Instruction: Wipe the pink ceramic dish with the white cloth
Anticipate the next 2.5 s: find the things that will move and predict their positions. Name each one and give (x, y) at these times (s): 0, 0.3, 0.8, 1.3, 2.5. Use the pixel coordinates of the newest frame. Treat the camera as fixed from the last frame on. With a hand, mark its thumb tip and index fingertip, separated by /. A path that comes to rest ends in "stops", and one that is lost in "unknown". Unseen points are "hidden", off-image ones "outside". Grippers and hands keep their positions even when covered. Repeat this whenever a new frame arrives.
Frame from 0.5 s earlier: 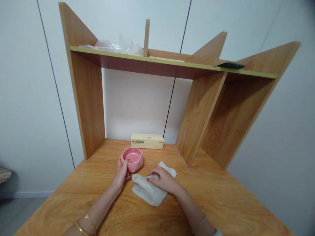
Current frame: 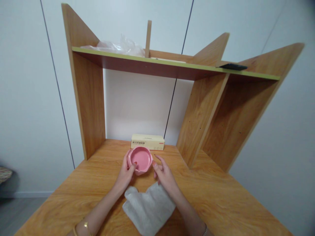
pink ceramic dish: (140, 161) (154, 163) (170, 165) stops
white cloth: (149, 207) (149, 207) (152, 207) (148, 203) (139, 192)
left hand: (136, 162)/(131, 151) (147, 171)/(142, 155) (124, 202)/(137, 191) (136, 185)/(135, 185) (129, 168)/(132, 169)
right hand: (153, 163)/(154, 156) (164, 161)/(162, 155) (178, 161)/(178, 162) unknown

